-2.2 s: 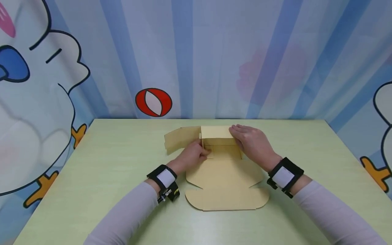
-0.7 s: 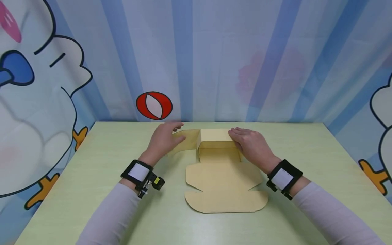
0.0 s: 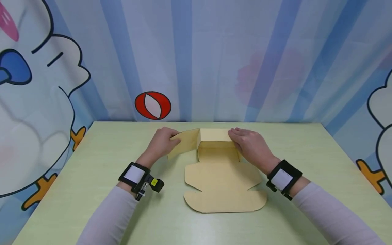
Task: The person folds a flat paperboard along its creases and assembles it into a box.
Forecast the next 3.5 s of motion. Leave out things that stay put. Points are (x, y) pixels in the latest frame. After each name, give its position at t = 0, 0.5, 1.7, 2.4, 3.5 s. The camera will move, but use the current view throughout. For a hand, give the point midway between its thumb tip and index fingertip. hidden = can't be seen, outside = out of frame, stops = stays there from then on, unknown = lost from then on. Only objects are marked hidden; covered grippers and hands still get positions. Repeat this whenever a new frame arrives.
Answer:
left hand: (183, 139) (189, 143) (202, 152) (202, 149) (201, 141)

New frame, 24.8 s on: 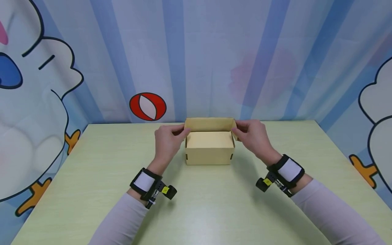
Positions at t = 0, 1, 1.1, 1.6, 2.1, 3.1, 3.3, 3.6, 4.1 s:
left hand: (189, 126) (191, 127) (191, 128) (191, 129) (192, 133) (191, 141) (191, 142) stops
right hand: (228, 125) (227, 128) (227, 128) (228, 131) (229, 135) (228, 142) (228, 143) stops

